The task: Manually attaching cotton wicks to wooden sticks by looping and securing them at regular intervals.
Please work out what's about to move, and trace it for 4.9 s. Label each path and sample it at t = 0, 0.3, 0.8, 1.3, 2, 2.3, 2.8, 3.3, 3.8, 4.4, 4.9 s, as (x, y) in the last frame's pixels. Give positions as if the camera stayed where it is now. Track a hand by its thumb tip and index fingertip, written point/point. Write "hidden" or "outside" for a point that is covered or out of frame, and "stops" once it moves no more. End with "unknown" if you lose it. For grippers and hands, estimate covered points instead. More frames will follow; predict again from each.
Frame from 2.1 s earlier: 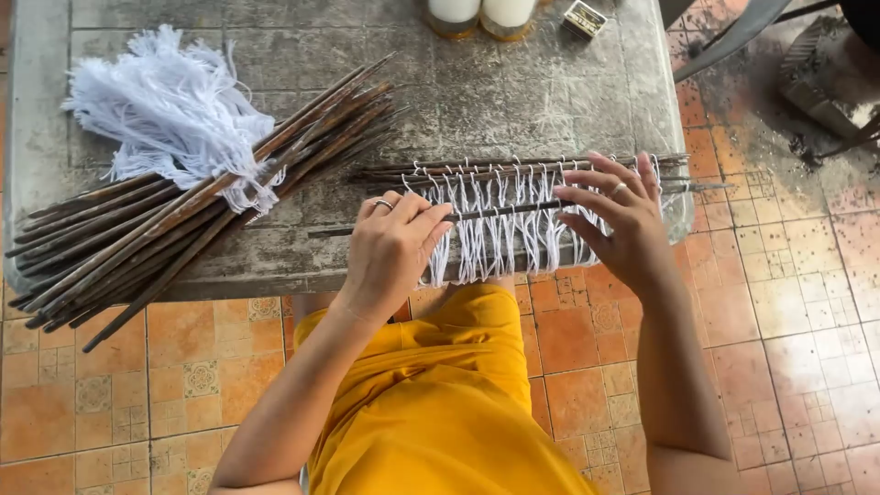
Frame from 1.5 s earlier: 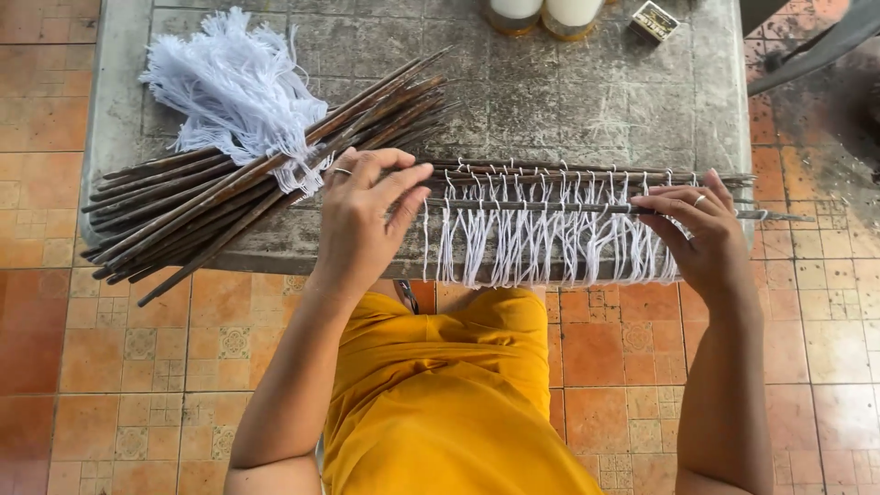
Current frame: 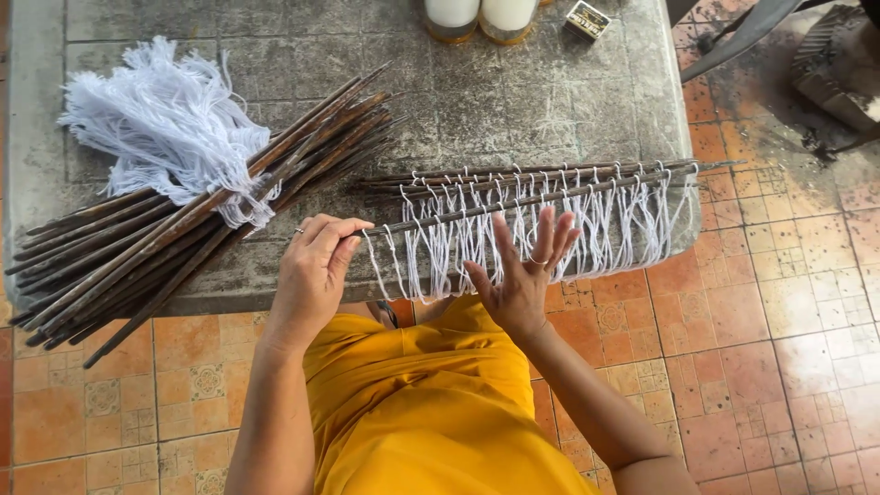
dark wooden stick with white wicks: (543, 198) (548, 196) (554, 189) (552, 202) (545, 186) (533, 172) (521, 177) (458, 215) stops
brown wooden stick with white wicks: (213, 197) (213, 197) (213, 197) (213, 197) (213, 197) (213, 197) (213, 197) (213, 197) (204, 229) (204, 157) (229, 150)
left hand: (354, 235)/(368, 229) (356, 233)/(370, 228) (359, 231)/(372, 226) (360, 240)/(377, 237) (390, 203)/(398, 198) (463, 204)/(470, 174) (486, 207)/(477, 162) (173, 236)/(163, 227) (152, 274)/(141, 261) (136, 209)/(130, 190) (161, 185)/(146, 167)
right hand: (464, 259)/(491, 215) (483, 251)/(522, 208) (530, 233)/(579, 197) (667, 227)/(749, 212) (566, 192)/(612, 150) (556, 186)/(602, 141) (557, 184)/(594, 142) (342, 192)/(317, 153) (283, 186)/(277, 173) (256, 177)/(230, 170) (222, 202)/(201, 133)

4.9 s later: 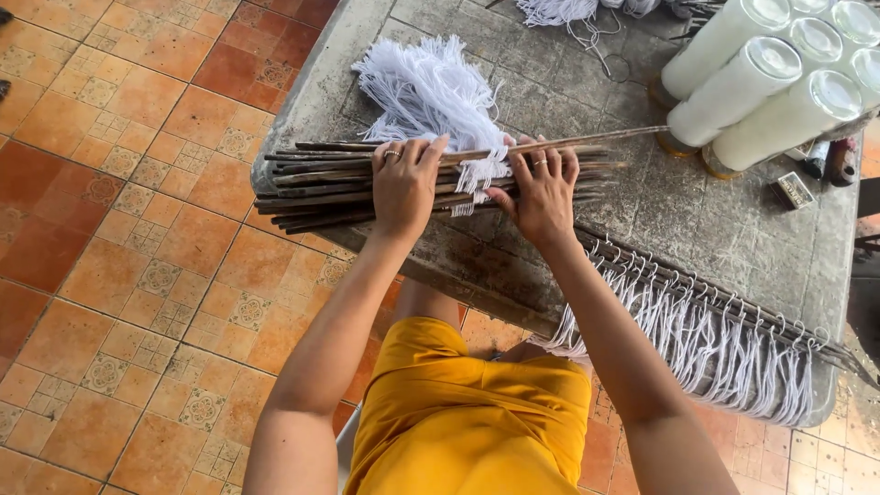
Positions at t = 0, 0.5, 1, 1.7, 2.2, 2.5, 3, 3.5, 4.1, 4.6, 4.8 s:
brown wooden stick with white wicks: (481, 153) (481, 178) (480, 148) (423, 164) (402, 203) (414, 170) (431, 174) (447, 200) (465, 224) (487, 244) (491, 246)
left hand: (437, 157)/(444, 140) (467, 174)/(486, 157) (593, 353)/(617, 337) (505, 343)/(528, 345) (564, 305)/(560, 295) (542, 287)/(541, 283) (552, 293)/(549, 292) (472, 263)/(479, 250) (425, 238)/(438, 206) (320, 207)/(339, 173) (318, 213)/(339, 181)
right hand: (483, 193)/(505, 138) (669, 223)/(673, 203) (629, 288)/(614, 261) (613, 284)/(595, 267) (568, 303)/(568, 286) (585, 291)/(583, 276) (575, 291)/(573, 293) (595, 309)/(591, 310) (601, 322)/(599, 323) (631, 344)/(620, 331) (635, 346)/(623, 335)

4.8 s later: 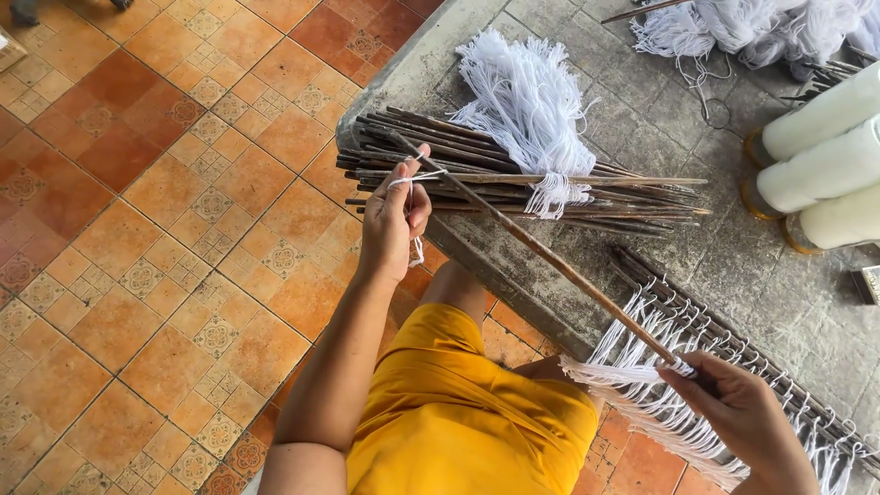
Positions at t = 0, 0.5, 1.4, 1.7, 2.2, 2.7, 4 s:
brown wooden stick with white wicks: (543, 253) (516, 192) (510, 211) (518, 225) (503, 194) (511, 219) (483, 198)
left hand: (403, 170)/(427, 146) (498, 350)/(478, 359) (478, 214)/(499, 218) (418, 180)/(434, 177) (602, 334)/(612, 333) (447, 187)/(458, 183) (489, 230)/(504, 243)
right hand: (669, 388)/(658, 374) (629, 333)/(624, 333) (636, 353)/(628, 352) (640, 367)/(635, 364) (620, 344)/(617, 343) (633, 364)/(630, 364) (615, 351)/(611, 344)

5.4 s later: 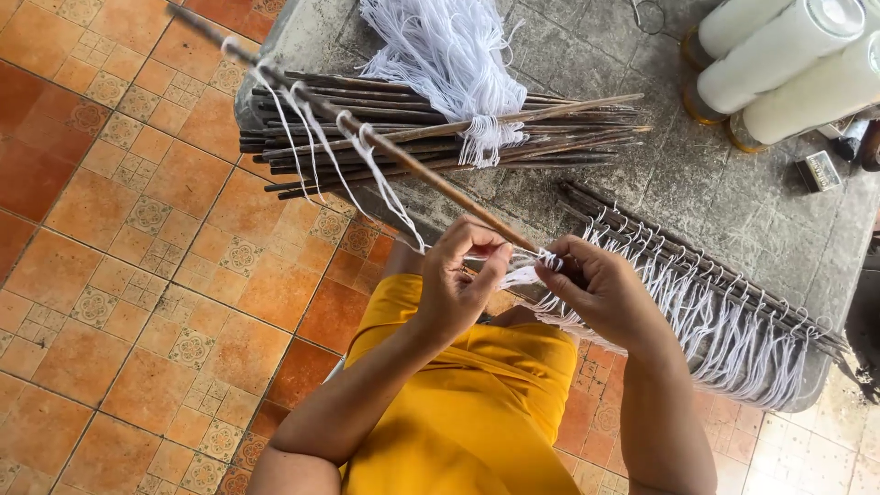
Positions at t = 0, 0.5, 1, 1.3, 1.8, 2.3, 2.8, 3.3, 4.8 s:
brown wooden stick with white wicks: (392, 150) (395, 149) (409, 146) (427, 131) (436, 158) (476, 144) (467, 166) (420, 139) (418, 144)
left hand: (504, 249)/(503, 249) (469, 244)/(469, 259) (524, 253)/(494, 194) (505, 255)/(469, 182) (398, 176)/(421, 159) (394, 325)/(371, 334) (423, 194)/(399, 140) (539, 286)/(536, 251) (522, 260)/(524, 263)
right hand: (547, 280)/(538, 270) (548, 280)/(544, 280) (552, 276)/(550, 275) (572, 272)/(568, 272) (580, 290)/(577, 286) (613, 288)/(604, 275) (610, 303)/(600, 291) (572, 293)/(568, 282) (561, 279)/(556, 270)

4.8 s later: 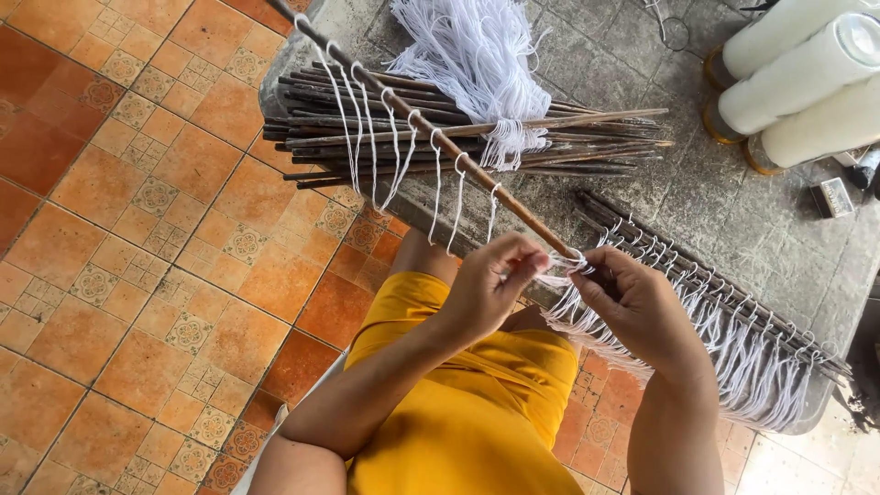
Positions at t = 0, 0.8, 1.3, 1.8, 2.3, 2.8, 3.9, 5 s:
brown wooden stick with white wicks: (443, 142) (441, 145) (449, 135) (448, 132) (436, 150) (421, 147) (385, 159) (388, 147)
left hand: (538, 264)/(541, 267) (532, 254)/(519, 222) (509, 246)/(511, 217) (484, 271)/(493, 237) (495, 254)/(501, 232) (506, 258)/(496, 263) (468, 245)/(480, 240) (498, 276)/(511, 245)
right hand: (577, 285)/(571, 276) (572, 281)/(566, 273) (587, 280)/(581, 269) (599, 282)/(591, 275) (584, 286)/(580, 283) (569, 280)/(569, 285) (534, 281)/(532, 275) (535, 279)/(539, 254)

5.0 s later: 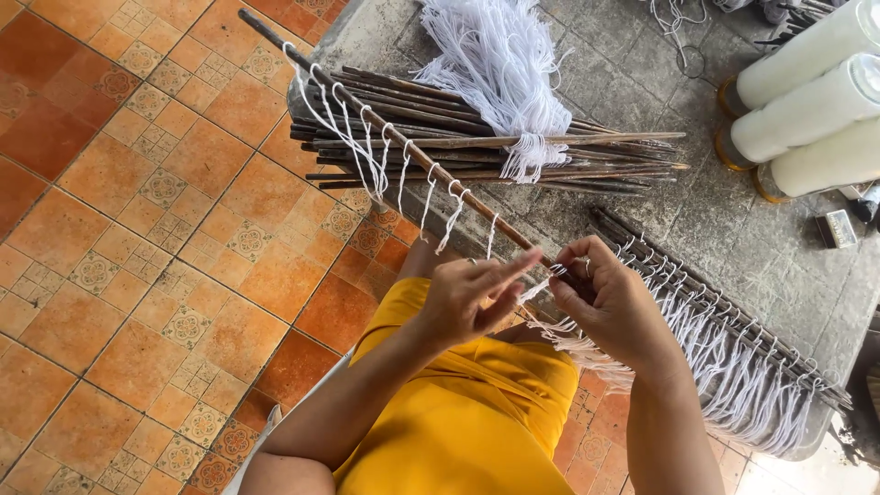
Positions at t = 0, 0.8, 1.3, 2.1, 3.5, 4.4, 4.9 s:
brown wooden stick with white wicks: (417, 154) (397, 161) (373, 154) (356, 147) (349, 140) (372, 150) (409, 125)
left hand: (518, 287)/(534, 257) (501, 273)/(500, 264) (521, 265)/(524, 264) (472, 239)/(483, 243) (482, 251)/(496, 248) (491, 252)/(504, 258) (494, 323)/(469, 328)
right hand: (553, 292)/(558, 268) (554, 298)/(553, 273) (559, 281)/(556, 265) (540, 263)/(540, 259) (533, 266)/(533, 265) (566, 252)/(561, 255) (620, 245)/(610, 237)

